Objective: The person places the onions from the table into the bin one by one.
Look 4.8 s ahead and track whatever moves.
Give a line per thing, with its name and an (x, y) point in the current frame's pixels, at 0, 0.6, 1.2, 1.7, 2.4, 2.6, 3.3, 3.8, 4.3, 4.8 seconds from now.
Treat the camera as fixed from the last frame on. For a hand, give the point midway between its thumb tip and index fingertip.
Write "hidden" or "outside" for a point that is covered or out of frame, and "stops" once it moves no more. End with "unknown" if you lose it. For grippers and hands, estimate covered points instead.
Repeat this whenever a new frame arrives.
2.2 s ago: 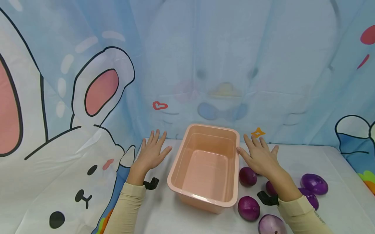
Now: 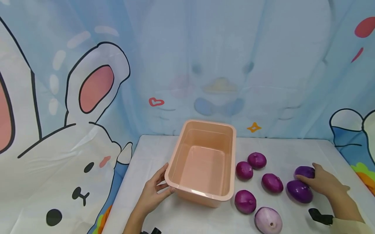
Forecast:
purple and white onion: (304, 173) (307, 170) (260, 137) (222, 129) (194, 155) stops
purple and white onion: (299, 192) (299, 192) (299, 192) (299, 192) (299, 192) (299, 192) (299, 192) (299, 192) (297, 193) (292, 179)
right hand: (312, 169) (314, 163) (271, 131) (233, 121) (232, 119) (236, 121) (281, 146) (301, 182) (301, 187) (296, 172)

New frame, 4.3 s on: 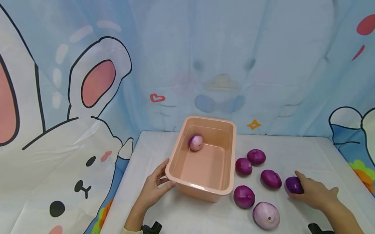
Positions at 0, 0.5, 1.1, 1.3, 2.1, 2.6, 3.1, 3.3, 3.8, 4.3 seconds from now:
purple and white onion: (295, 186) (290, 172) (250, 131) (234, 124) (212, 184) stops
right hand: (299, 183) (295, 169) (259, 126) (244, 120) (236, 112) (253, 120) (262, 156) (269, 166) (274, 177) (276, 173)

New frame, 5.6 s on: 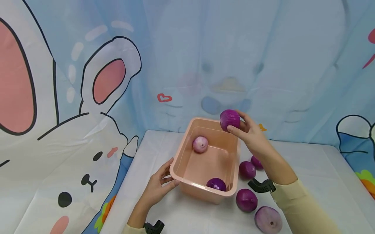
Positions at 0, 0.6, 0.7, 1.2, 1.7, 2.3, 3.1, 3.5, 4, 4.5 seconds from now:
purple onion: (230, 120) (213, 154) stops
purple onion: (257, 162) (257, 162) (257, 162) (257, 162) (258, 161) (259, 161) (255, 129) (239, 123) (231, 121) (192, 172)
right hand: (241, 119) (244, 116) (245, 117) (257, 132) (267, 157) (266, 157) (265, 126) (250, 121) (243, 118) (243, 117)

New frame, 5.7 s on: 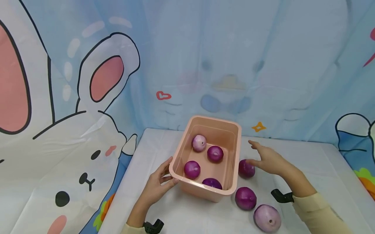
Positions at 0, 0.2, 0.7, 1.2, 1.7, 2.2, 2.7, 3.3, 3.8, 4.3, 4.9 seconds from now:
purple onion: (246, 168) (246, 168) (244, 168) (257, 155) (261, 128) (237, 121) (216, 164) stops
right hand: (254, 150) (251, 160) (250, 164) (262, 150) (270, 124) (249, 116) (240, 114) (247, 119) (256, 140) (248, 185) (246, 196)

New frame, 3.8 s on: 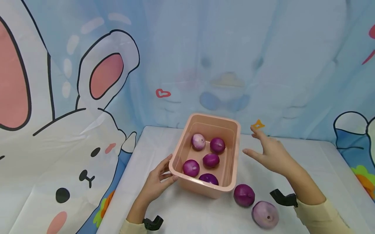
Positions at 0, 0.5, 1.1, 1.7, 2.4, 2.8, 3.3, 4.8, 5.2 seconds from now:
purple onion: (244, 196) (244, 196) (239, 195) (253, 175) (241, 135) (223, 129) (205, 171) stops
right hand: (255, 138) (246, 182) (245, 193) (255, 170) (248, 126) (231, 120) (235, 119) (260, 188) (264, 212)

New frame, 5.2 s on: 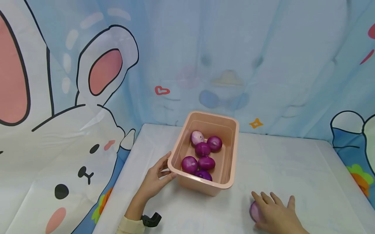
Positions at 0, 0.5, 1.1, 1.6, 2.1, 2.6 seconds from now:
purple and white onion: (258, 211) (260, 205) (262, 164) (236, 130) (226, 116) (219, 153)
right hand: (262, 207) (263, 198) (266, 157) (247, 122) (238, 108) (242, 109)

